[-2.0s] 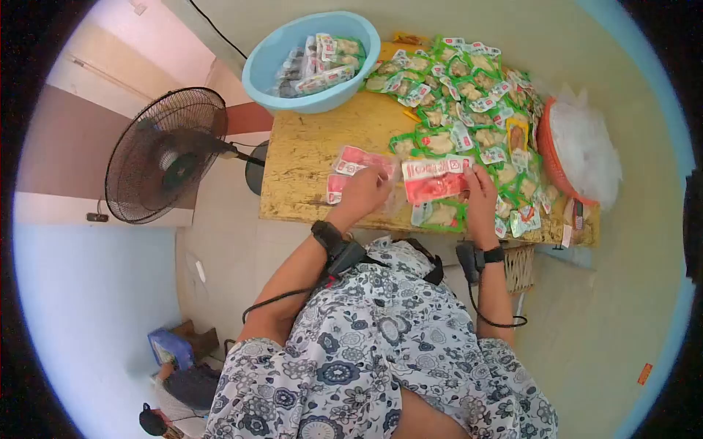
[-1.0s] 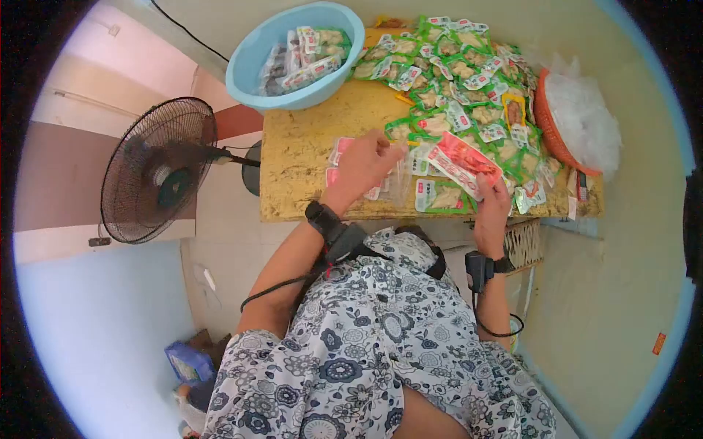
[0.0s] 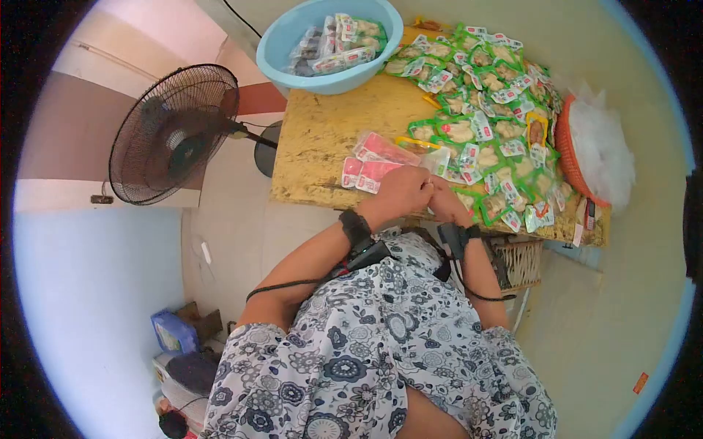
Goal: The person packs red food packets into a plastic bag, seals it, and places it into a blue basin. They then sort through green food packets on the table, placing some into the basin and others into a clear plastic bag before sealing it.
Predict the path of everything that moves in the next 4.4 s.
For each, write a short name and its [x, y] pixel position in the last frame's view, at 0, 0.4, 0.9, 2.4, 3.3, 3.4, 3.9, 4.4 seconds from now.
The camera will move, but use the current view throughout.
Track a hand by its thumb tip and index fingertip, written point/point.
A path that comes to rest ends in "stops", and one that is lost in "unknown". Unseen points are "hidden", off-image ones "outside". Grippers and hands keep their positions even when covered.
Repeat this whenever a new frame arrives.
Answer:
red food packet: [420, 191] [402, 192] [376, 179] hidden hidden hidden hidden hidden
clear zip bag with red packets: [379, 165] [385, 168] [392, 170] [390, 121] [387, 84] [391, 84] [388, 105] [395, 122]
left hand: [431, 186]/[423, 185] [409, 177]/[405, 171] [372, 167]/[386, 131] [384, 136]/[386, 110] [344, 92]/[374, 88] [348, 104]/[374, 99] [373, 126]/[375, 95] [378, 138]/[381, 115]
right hand: [417, 188]/[407, 182] [403, 188]/[400, 179] [416, 203]/[430, 187] [411, 112]/[405, 104] [403, 110]/[418, 93] [401, 109]/[419, 91] [408, 124]/[412, 97] [410, 132]/[408, 110]

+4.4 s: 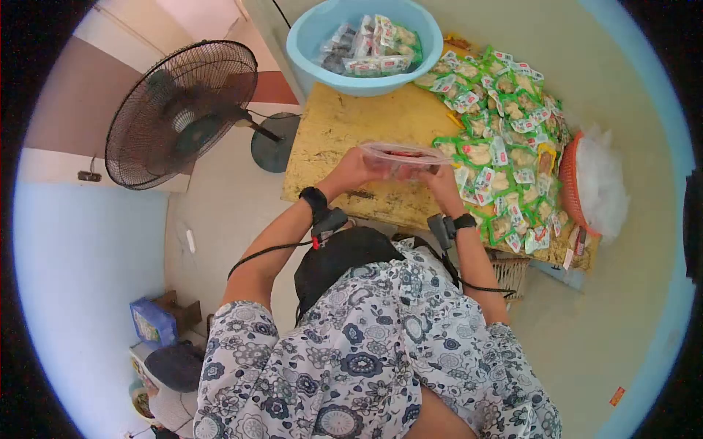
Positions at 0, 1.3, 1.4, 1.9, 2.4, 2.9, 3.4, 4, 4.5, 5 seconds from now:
clear zip bag with red packets: [404, 162] [402, 144] [399, 147] [407, 157] [395, 157] [382, 151] [399, 145] [402, 172] [415, 159] [406, 157]
left hand: [387, 175]/[393, 154] [402, 164]/[402, 142] [399, 170]/[403, 150] [396, 164]/[397, 152] [380, 163]/[383, 152] [379, 138]/[371, 133] [380, 140]/[383, 136] [386, 166]/[392, 155] [394, 138]/[391, 134] [377, 128]/[374, 119]
right hand: [417, 174]/[418, 152] [412, 171]/[428, 148] [411, 177]/[424, 150] [415, 176]/[425, 159] [422, 175]/[428, 166] [441, 195]/[441, 191] [433, 183]/[447, 161] [414, 178]/[418, 161] [447, 150]/[447, 149] [447, 148]/[450, 145]

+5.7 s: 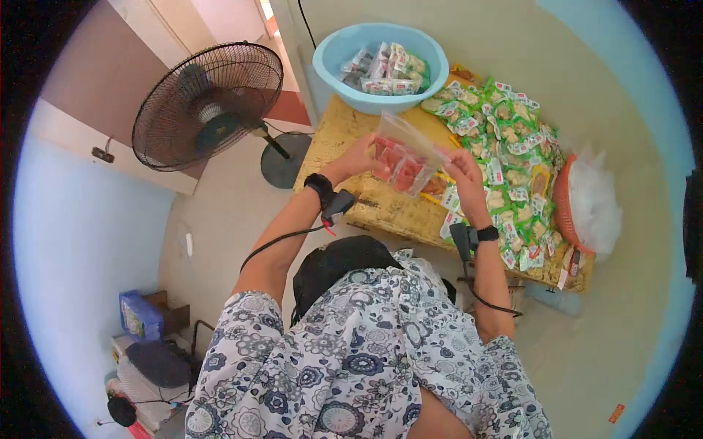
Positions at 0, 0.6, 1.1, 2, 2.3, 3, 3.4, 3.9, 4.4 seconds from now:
clear zip bag with red packets: [405, 157] [405, 162] [399, 163] [393, 167] [396, 170] [400, 163] [398, 165] [393, 166] [382, 178]
left hand: [387, 168]/[389, 138] [393, 177]/[395, 155] [394, 183]/[391, 156] [383, 184]/[388, 166] [383, 186]/[389, 170] [382, 180]/[394, 166] [377, 161]/[387, 156] [377, 156]/[382, 161] [368, 171]/[375, 174]
right hand: [447, 162]/[447, 162] [428, 177]/[431, 165] [417, 180]/[424, 166] [408, 187]/[418, 176] [406, 192]/[418, 185] [407, 180]/[421, 172] [403, 180]/[414, 165] [416, 187]/[424, 173] [408, 186]/[413, 170]

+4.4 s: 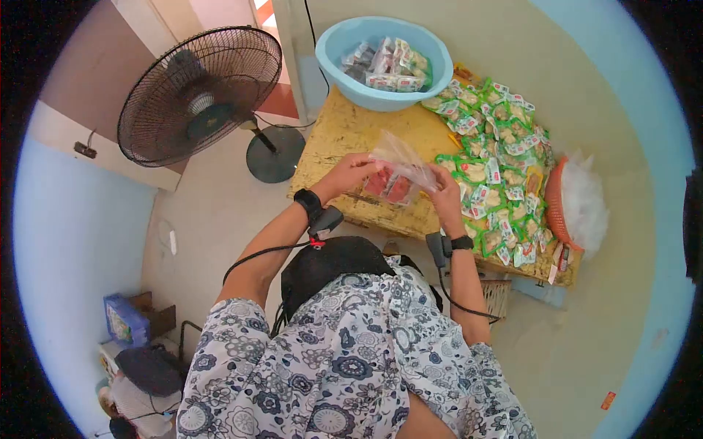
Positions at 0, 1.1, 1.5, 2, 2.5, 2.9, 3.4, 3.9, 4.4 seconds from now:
clear zip bag with red packets: [395, 173] [407, 164] [408, 165] [416, 173] [410, 177] [397, 181] [399, 185] [393, 188] [389, 189]
left hand: [382, 166]/[388, 169] [384, 133]/[389, 130] [385, 133]/[388, 110] [404, 156]/[408, 147] [397, 162]/[407, 156] [401, 165]/[408, 161] [401, 164]/[406, 158] [399, 168]/[402, 163] [403, 169]/[408, 160]
right hand: [421, 182]/[426, 166] [449, 158]/[452, 152] [452, 167]/[450, 160] [456, 174]/[451, 163] [426, 161]/[420, 156] [408, 164]/[411, 158] [402, 157]/[402, 145] [401, 162]/[398, 154] [390, 162]/[387, 153]

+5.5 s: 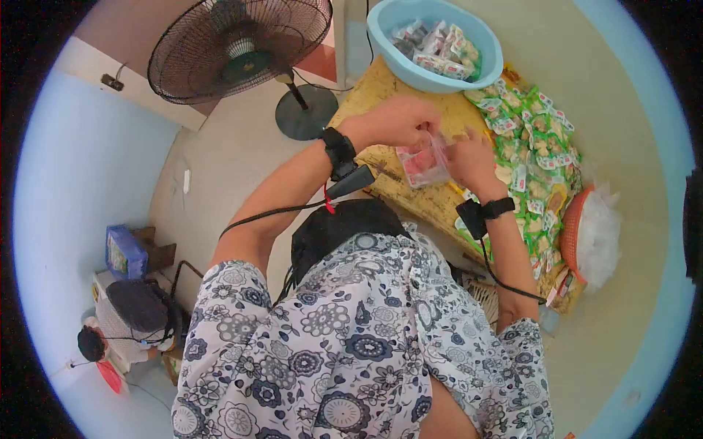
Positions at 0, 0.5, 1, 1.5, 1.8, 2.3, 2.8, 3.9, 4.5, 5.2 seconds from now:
left hand: [427, 138]/[429, 131] [427, 137]/[437, 117] [412, 156]/[422, 128] [410, 153]/[416, 140] [411, 154]/[418, 142] [411, 155]/[420, 141] [413, 161]/[423, 145] [418, 153]/[426, 136] [420, 157]/[428, 137] [417, 159]/[425, 145]
right hand: [444, 154]/[453, 153] [441, 162]/[442, 160] [438, 157]/[435, 147] [446, 163]/[450, 158] [441, 153]/[438, 140] [439, 149]/[441, 139] [433, 146]/[434, 140] [447, 165]/[452, 143] [457, 157]/[463, 150] [446, 148]/[452, 128]

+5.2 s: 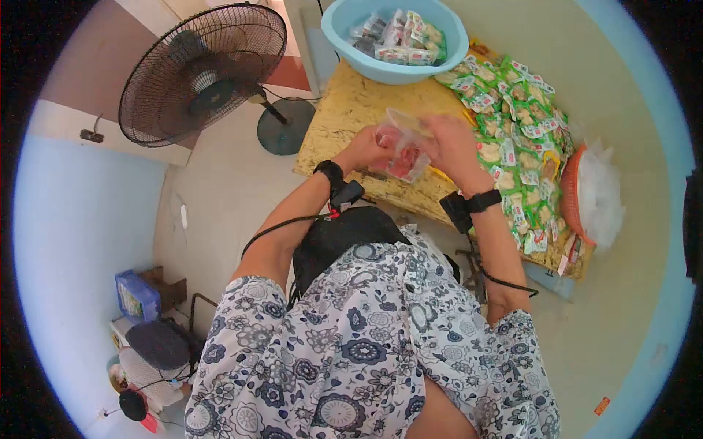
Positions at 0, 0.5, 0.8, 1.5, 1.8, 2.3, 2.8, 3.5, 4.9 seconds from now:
clear zip bag with red packets: [403, 146] [408, 145] [411, 143] [414, 144] [408, 148] [412, 145] [428, 152] [398, 152] [400, 162]
left hand: [398, 155]/[404, 139] [398, 156]/[407, 133] [405, 151]/[412, 130] [408, 128]/[401, 120] [390, 121]/[380, 113] [387, 122]/[380, 119] [447, 150]/[447, 133] [366, 126]/[364, 118] [393, 160]/[394, 155]
right hand: [423, 139]/[426, 118] [431, 134]/[430, 124] [435, 134]/[435, 127] [456, 143]/[458, 141] [455, 144]/[453, 143] [459, 144]/[454, 140] [454, 149]/[452, 146] [444, 151]/[442, 149] [425, 155]/[426, 156]

